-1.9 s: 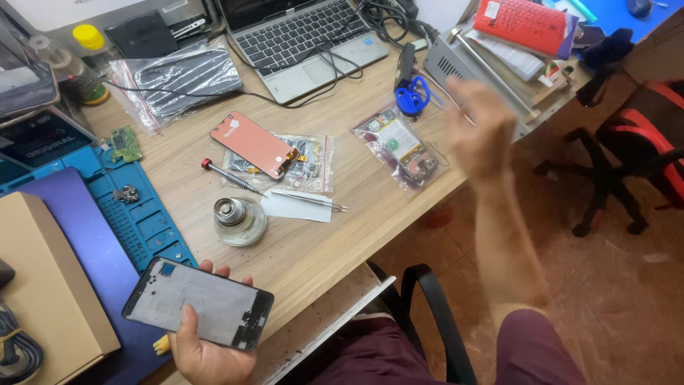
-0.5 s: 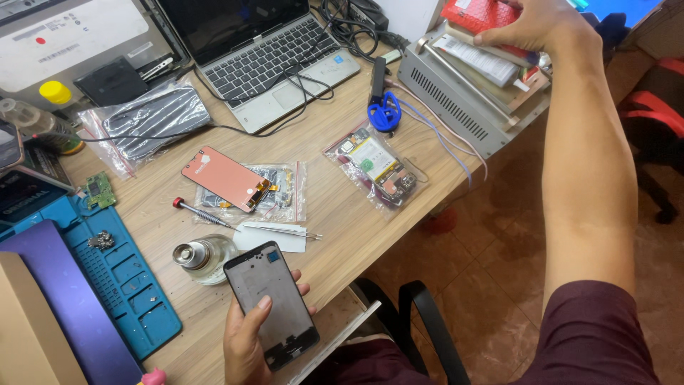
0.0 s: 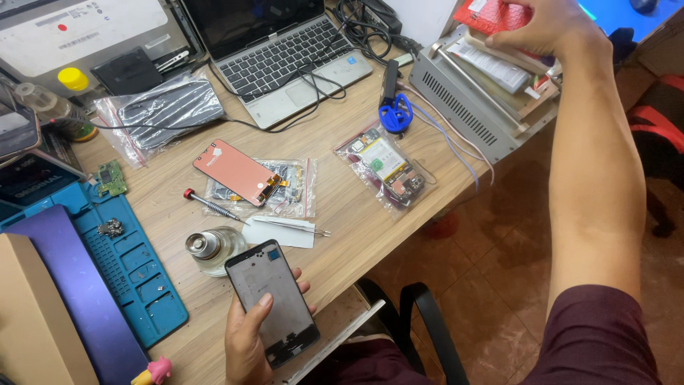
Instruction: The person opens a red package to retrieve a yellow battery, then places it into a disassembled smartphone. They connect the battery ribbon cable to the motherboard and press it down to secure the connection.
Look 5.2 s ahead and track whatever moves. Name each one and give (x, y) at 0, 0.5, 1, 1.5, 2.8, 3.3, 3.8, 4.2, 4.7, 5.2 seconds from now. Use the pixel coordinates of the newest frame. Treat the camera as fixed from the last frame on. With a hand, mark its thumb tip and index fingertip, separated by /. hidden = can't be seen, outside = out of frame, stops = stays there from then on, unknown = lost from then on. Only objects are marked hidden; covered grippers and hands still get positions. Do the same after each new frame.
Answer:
disassembled smartphone: (271, 303) (261, 312) (249, 331) (255, 327) (262, 325) (265, 322) (250, 331) (236, 342) (193, 370) (174, 376)
red bubble package: (496, 16) (450, 34) (291, 184) (298, 189) stops
cream phone case: (507, 56) (507, 56) (507, 56) (490, 31) (436, 133) (448, 144) stops
yellow and white glue tubes: (489, 66) (489, 66) (489, 66) (489, 66) (489, 66) (497, 51) (489, 47) (451, 36) (297, 141) (313, 148)
left hand: (270, 294)/(274, 264) (265, 301)/(274, 270) (255, 317)/(262, 283) (253, 317)/(261, 286) (257, 316)/(265, 285) (257, 314)/(262, 284) (252, 317)/(260, 287) (245, 320)/(256, 290) (184, 344)/(228, 302) (153, 355)/(202, 303)
right hand: (489, 45)/(502, 20) (448, 70)/(450, 20) (293, 214)/(282, 167) (468, 46)/(480, 28) (445, 152)/(440, 159) (486, 76)/(499, 40) (484, 66)/(496, 48) (455, 56)/(458, 35) (314, 159)/(296, 143) (293, 211)/(299, 216)

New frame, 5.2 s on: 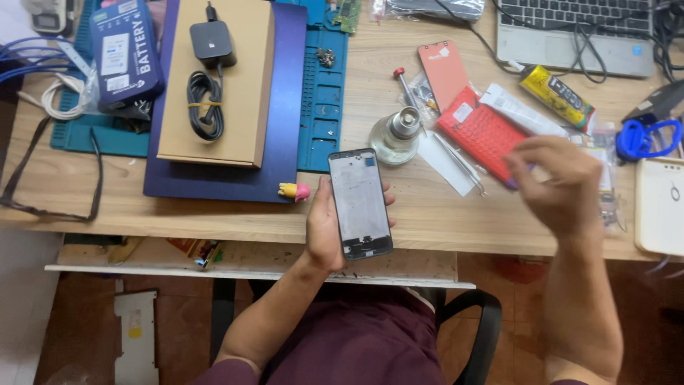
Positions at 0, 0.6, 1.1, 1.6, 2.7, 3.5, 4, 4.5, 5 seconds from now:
disassembled smartphone: (360, 204) (358, 231) (401, 241) (390, 247) (388, 254) (436, 266) stops
red bubble package: (488, 137) (488, 137) (488, 137) (488, 137) (488, 137) (491, 133) (506, 127) (486, 123) (483, 164)
left hand: (323, 177)/(373, 168) (315, 193)/(334, 156) (306, 190)/(337, 159) (346, 218)/(382, 189) (325, 230)/(306, 204) (405, 220)/(411, 206) (480, 186)/(474, 148) (569, 174)/(475, 85) (538, 202)/(505, 133)
right hand: (509, 152)/(509, 160) (376, 251)/(379, 200) (452, 216)/(397, 215) (397, 244)/(395, 200) (417, 254)/(412, 213) (499, 186)/(522, 151) (549, 168)/(548, 150) (539, 182)/(532, 172) (544, 278)/(570, 207)

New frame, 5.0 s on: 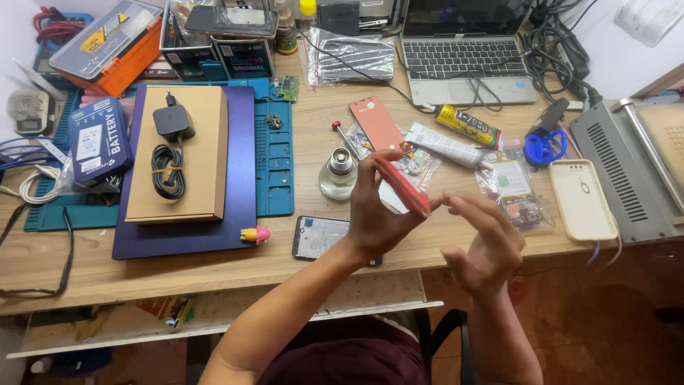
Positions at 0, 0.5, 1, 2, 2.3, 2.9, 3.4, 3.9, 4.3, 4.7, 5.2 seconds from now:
red bubble package: (402, 184) (379, 200) (386, 186) (352, 234) (354, 225) (328, 221) (337, 219) (341, 222) (335, 228) (346, 228) (350, 230)
left hand: (437, 202)/(396, 153) (431, 204)/(363, 162) (375, 213)/(312, 149) (363, 261)/(356, 201) (371, 245)/(336, 194) (337, 229)/(324, 204) (331, 227)/(339, 221) (346, 242)/(351, 235) (342, 232)/(338, 225) (343, 241)/(351, 240) (348, 235)/(351, 239)
right hand: (441, 256)/(452, 198) (397, 234)/(397, 232) (431, 202)/(441, 205) (390, 231)/(382, 222) (381, 234)/(391, 212) (367, 226)/(350, 219) (365, 219)/(364, 223) (355, 221)/(361, 217) (360, 229)/(364, 228) (360, 238)/(363, 237) (358, 241)/(365, 242)

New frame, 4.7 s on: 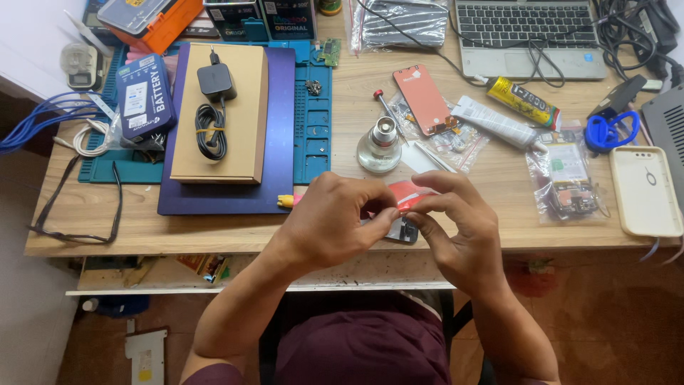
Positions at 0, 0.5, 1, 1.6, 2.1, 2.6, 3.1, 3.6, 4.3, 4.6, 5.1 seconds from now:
left hand: (392, 212)/(399, 212) (395, 206)/(398, 210) (392, 211)/(392, 210) (393, 209)/(396, 211) (407, 226)/(410, 228) (423, 237)/(411, 247) (414, 242)/(415, 245) (400, 225)/(402, 229) (392, 197)/(395, 197) stops
right hand: (408, 211)/(411, 209) (406, 213)/(414, 214) (404, 216)/(409, 221) (410, 216)/(417, 213) (417, 219)/(433, 219) (432, 228)/(437, 241) (427, 231)/(431, 244) (477, 196)/(474, 195) (450, 209)/(450, 201) (448, 207)/(436, 205) (409, 209)/(398, 210)

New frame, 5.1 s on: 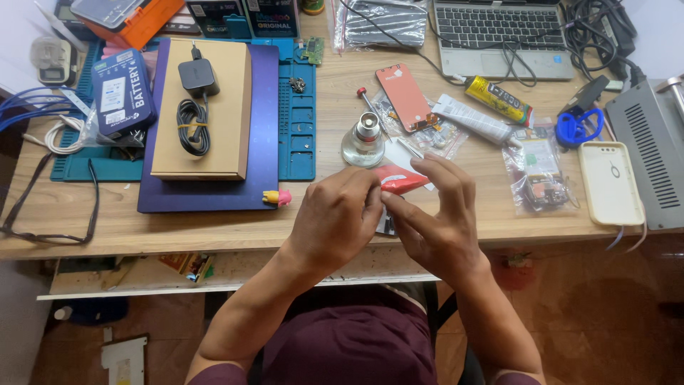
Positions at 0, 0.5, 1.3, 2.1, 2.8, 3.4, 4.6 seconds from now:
red bubble package: (395, 180) (390, 177) (391, 181) (358, 56) (354, 71) stops
yellow-backed replacement phone screen: hidden hidden hidden (479, 88) (416, 119) (448, 179) (448, 209)
left hand: (377, 187)/(378, 188) (375, 181)/(376, 180) (352, 195)/(374, 144) (333, 83)/(349, 37) (399, 97)/(403, 84) (409, 166)/(420, 155) (384, 212)/(391, 197)
right hand: (393, 198)/(383, 199) (405, 188)/(403, 193) (428, 184)/(420, 177) (518, 100)/(507, 88) (440, 151)/(439, 155) (402, 201)/(473, 141) (437, 266)/(441, 168)

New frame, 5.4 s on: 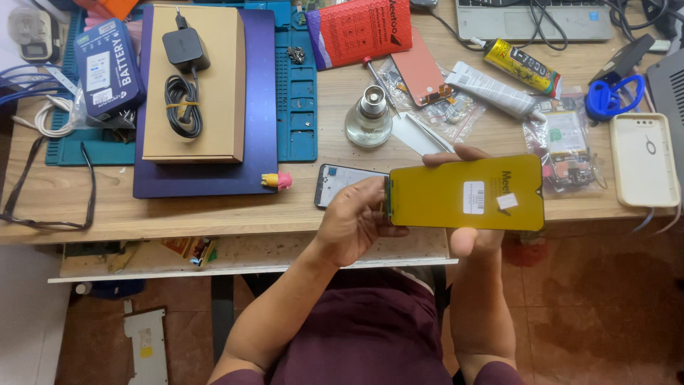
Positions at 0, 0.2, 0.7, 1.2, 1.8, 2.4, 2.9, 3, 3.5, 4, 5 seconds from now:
disassembled smartphone: (344, 184) (344, 184) (344, 184) (344, 184) (344, 184) (344, 184) (355, 194) (361, 194) (368, 197) (370, 197) (313, 153)
yellow-backed replacement phone screen: (465, 194) (462, 192) (478, 182) (468, 182) (432, 227) (432, 224) (462, 184) (464, 185) (474, 184) (462, 189) (466, 164)
left hand: (381, 190)/(403, 184) (394, 195)/(401, 193) (339, 191)/(346, 222) (372, 226)/(363, 183) (372, 206)/(365, 208) (363, 201)/(368, 208) (348, 221)/(343, 171) (346, 223)/(347, 172) (359, 221)/(361, 163) (367, 223)/(378, 149) (262, 154)/(302, 112)
right hand: (461, 258)/(462, 149) (450, 264)/(459, 145) (446, 236)/(473, 142) (444, 232)/(459, 144) (381, 254)/(437, 167) (398, 258)/(440, 164) (440, 214)/(459, 149) (443, 215)/(457, 151) (464, 213)/(467, 151) (457, 233)/(449, 152) (458, 199)/(455, 127)

